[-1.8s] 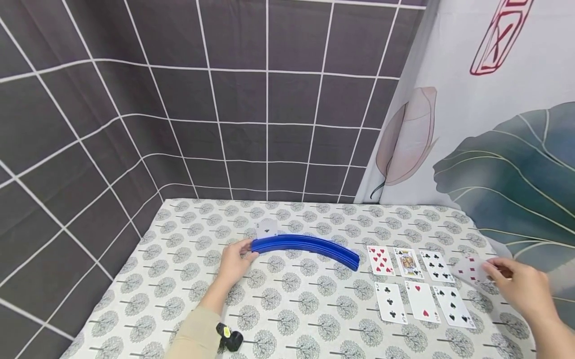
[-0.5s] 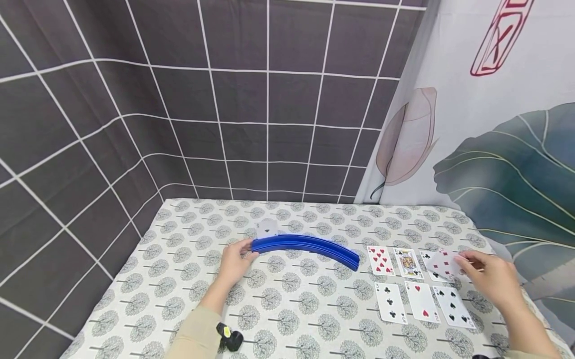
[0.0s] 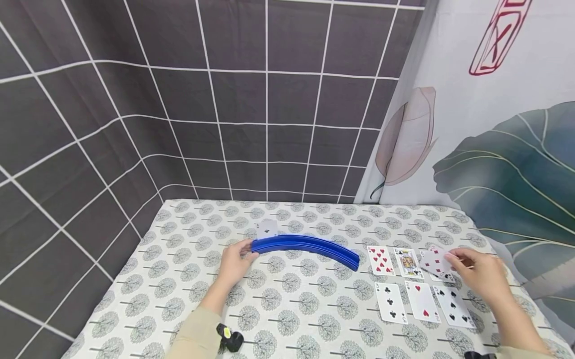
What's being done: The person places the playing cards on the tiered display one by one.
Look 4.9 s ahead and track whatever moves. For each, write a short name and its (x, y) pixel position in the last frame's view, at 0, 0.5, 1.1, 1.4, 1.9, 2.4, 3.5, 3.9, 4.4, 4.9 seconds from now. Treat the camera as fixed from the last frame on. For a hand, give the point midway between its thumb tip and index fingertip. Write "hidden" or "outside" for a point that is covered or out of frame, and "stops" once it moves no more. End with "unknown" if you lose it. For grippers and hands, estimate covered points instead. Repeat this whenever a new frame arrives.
five of diamonds playing card: (436, 261) (428, 259) (422, 255) (417, 251) (411, 249) (403, 245) (384, 241) (377, 239) (369, 236) (362, 234)
right hand: (454, 257) (445, 253) (438, 250) (434, 247) (427, 243) (417, 241) (398, 234) (390, 233) (381, 230) (373, 229)

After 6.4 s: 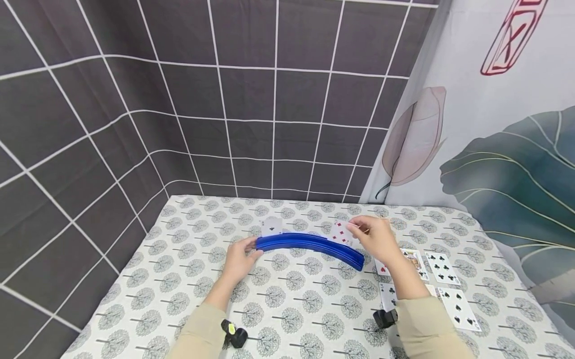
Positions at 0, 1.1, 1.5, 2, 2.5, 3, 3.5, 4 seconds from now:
five of diamonds playing card: (341, 231) (321, 234) (315, 236) (309, 237) (303, 237) (297, 237) (289, 235) (283, 236)
right hand: (351, 227) (330, 229) (323, 230) (316, 231) (310, 233) (304, 233) (298, 233) (292, 234)

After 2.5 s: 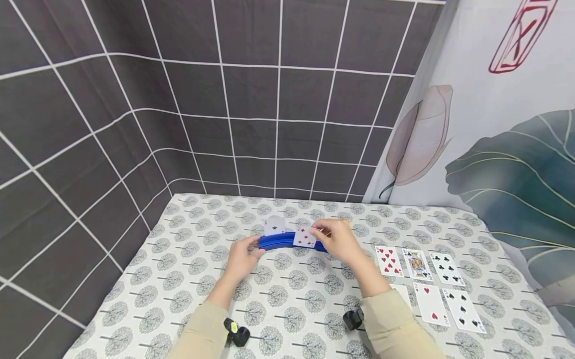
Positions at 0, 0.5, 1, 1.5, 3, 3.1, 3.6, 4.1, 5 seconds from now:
five of diamonds playing card: (305, 236) (299, 236) (292, 234) (285, 235) (277, 237) stops
right hand: (313, 232) (307, 232) (301, 232) (295, 233) (286, 235) (286, 235) (286, 234) (289, 233) (303, 237)

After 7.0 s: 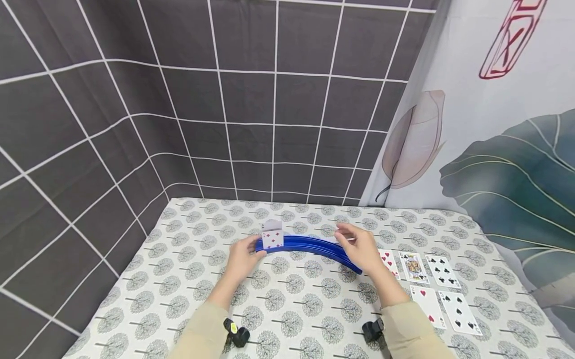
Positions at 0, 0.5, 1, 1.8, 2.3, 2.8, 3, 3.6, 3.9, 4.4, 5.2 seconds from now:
right hand: (339, 231) (348, 232) (358, 232) (375, 234) (384, 235) (396, 236) (401, 236) (405, 236) (407, 236) (415, 237) (423, 242)

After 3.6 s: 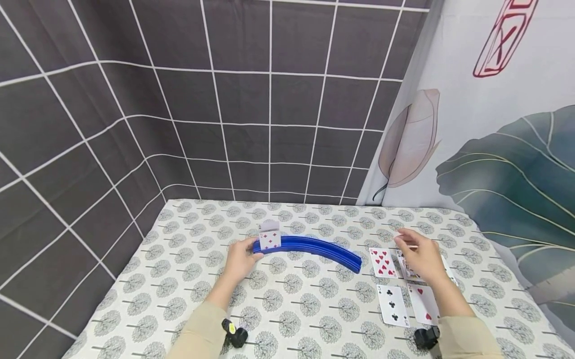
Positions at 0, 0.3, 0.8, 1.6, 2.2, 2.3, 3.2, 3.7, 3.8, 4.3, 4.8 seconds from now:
eight of clubs playing card: (447, 269) (447, 269) (447, 269) (447, 269) (447, 269) (447, 269) (447, 269) (447, 269) (447, 269) (434, 265) (440, 268)
right hand: (402, 235) (404, 234) (412, 235) (420, 240) (424, 244) (425, 245) (441, 258) (442, 262) (443, 262) (446, 261) (456, 257)

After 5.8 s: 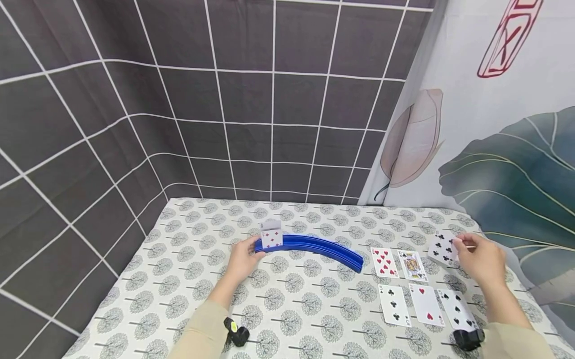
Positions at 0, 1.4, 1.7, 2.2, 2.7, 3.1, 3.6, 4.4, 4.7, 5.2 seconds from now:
eight of clubs playing card: (444, 248) (407, 237) (399, 235) (389, 233) (378, 230) (369, 230) (359, 227) (342, 224) (336, 225) (326, 225)
right hand: (464, 241) (424, 230) (416, 229) (405, 226) (392, 222) (382, 221) (373, 220) (354, 218) (348, 218) (338, 219)

